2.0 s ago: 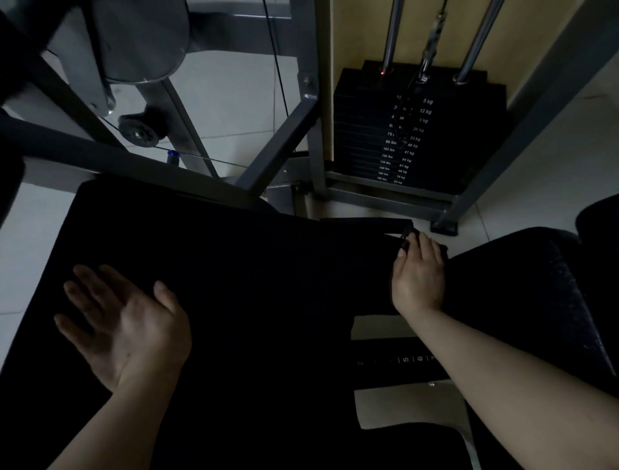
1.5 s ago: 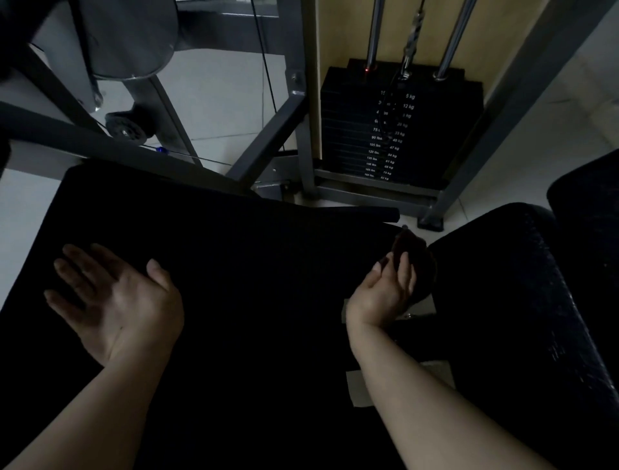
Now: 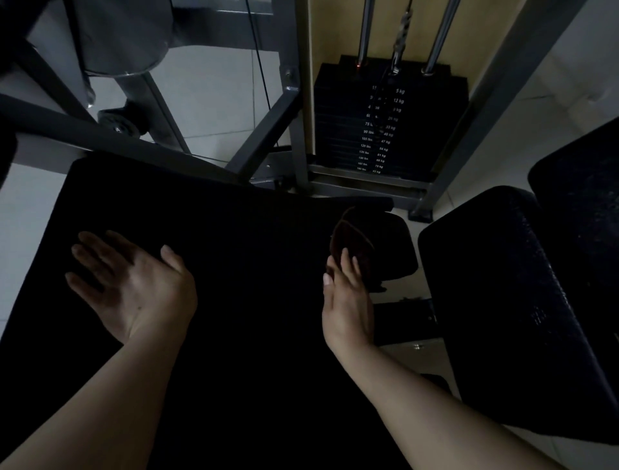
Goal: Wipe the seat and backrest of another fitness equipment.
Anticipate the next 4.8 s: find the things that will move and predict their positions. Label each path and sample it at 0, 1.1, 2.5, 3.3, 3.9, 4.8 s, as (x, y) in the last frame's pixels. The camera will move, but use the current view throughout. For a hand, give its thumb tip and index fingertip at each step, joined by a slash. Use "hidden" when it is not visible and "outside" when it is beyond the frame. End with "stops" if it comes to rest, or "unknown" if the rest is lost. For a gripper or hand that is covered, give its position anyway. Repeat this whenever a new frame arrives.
dark brown towel: (354, 247) (342, 291) (333, 302) (432, 382) (363, 403) (399, 415)
left hand: (161, 251)/(100, 236) (258, 316)/(225, 278) (261, 315)/(223, 273) (259, 316)/(223, 273) (277, 448)/(254, 389) (280, 446)/(256, 389)
right hand: (327, 273)/(330, 252) (311, 326)/(314, 305) (294, 338)/(309, 298) (401, 398)/(398, 376) (323, 452)/(338, 378) (368, 452)/(368, 381)

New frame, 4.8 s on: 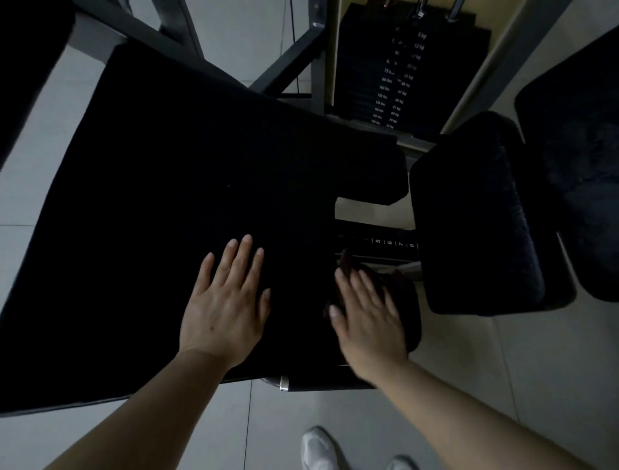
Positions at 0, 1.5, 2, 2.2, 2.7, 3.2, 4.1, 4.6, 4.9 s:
dark brown towel: (366, 283) (365, 286) (405, 302) (404, 323) (349, 343) (340, 326) (249, 324) (252, 329) (203, 347)
left hand: (267, 287)/(252, 251) (268, 286)/(252, 251) (269, 284)/(253, 248) (268, 284)/(254, 244) (262, 284)/(261, 246) (384, 369)/(385, 316) (257, 373)/(267, 319) (274, 346)/(258, 316) (192, 354)/(185, 325)
right hand: (335, 301)/(346, 262) (335, 287)/(345, 255) (405, 294)/(416, 281) (396, 315)/(408, 310) (338, 314)/(348, 306) (381, 301)/(377, 276) (318, 304)/(320, 269) stops

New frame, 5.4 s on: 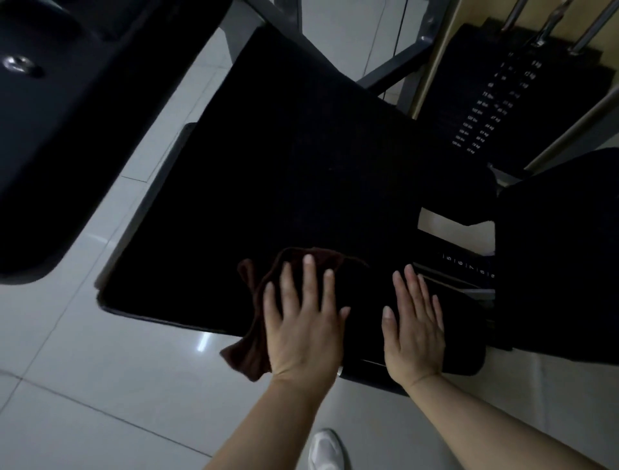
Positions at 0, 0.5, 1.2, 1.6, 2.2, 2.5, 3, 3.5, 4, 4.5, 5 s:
dark brown towel: (280, 300) (209, 279) (228, 280) (255, 292) (183, 256) (147, 267) (154, 230) (192, 147) (222, 98) (267, 39) (310, 67)
left hand: (339, 306)/(317, 276) (237, 277)/(221, 263) (244, 301)/(232, 274) (286, 319)/(274, 288) (216, 250)/(192, 229) (212, 283)/(177, 256) (221, 220)/(188, 190) (242, 146)/(206, 117) (264, 102)/(237, 79) (287, 55)/(265, 37) (336, 88)/(330, 74)
right hand: (389, 303)/(399, 271) (390, 303)/(398, 271) (394, 305)/(398, 272) (392, 303)/(398, 273) (392, 303)/(398, 272) (388, 301)/(398, 271) (325, 250)/(341, 220) (327, 245)/(340, 222) (329, 207)/(337, 192) (324, 191)/(345, 157) (332, 186)/(345, 163)

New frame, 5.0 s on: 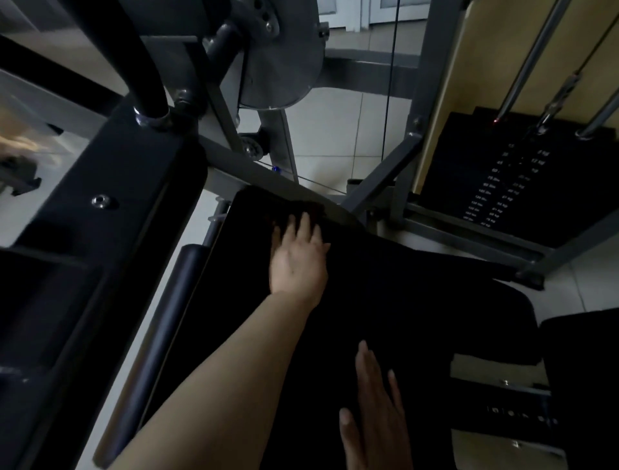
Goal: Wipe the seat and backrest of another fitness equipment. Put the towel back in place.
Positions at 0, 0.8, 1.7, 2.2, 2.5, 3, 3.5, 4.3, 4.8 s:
dark brown towel: (295, 221) (320, 437) hidden hidden hidden hidden hidden hidden hidden
left hand: (326, 241)/(318, 220) outside unknown
right hand: (337, 393)/(349, 343) (407, 422)/(403, 360) unknown

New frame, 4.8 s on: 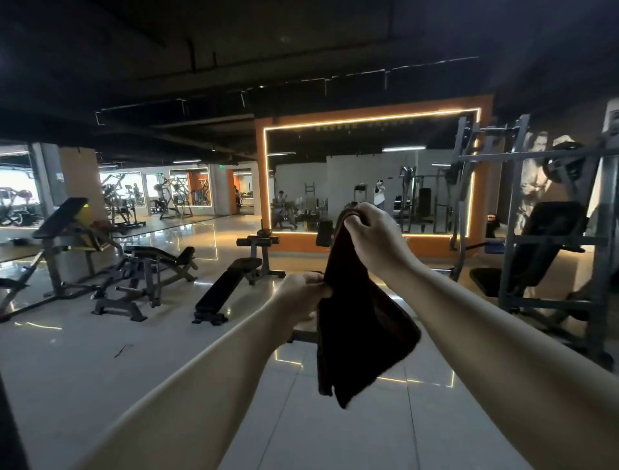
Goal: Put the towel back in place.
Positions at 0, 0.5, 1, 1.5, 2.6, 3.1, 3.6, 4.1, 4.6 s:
dark brown towel: (358, 315) (376, 331) (344, 358) (344, 348) (328, 336) (323, 320) (302, 305) (221, 226) outside
left hand: (335, 290)/(336, 290) (317, 331)/(316, 334) (362, 256)/(367, 279) (336, 279)/(343, 276) (286, 266)/(303, 288) (305, 302)/(306, 286) (284, 285)/(282, 263) (199, 165)/(178, 177) outside
right hand: (350, 211)/(345, 222) (440, 212)/(432, 223) (349, 249)/(336, 276) (346, 310)/(329, 307) (348, 284)/(318, 304) (318, 275)/(309, 285) (320, 275)/(317, 266) (251, 179)/(253, 191) outside

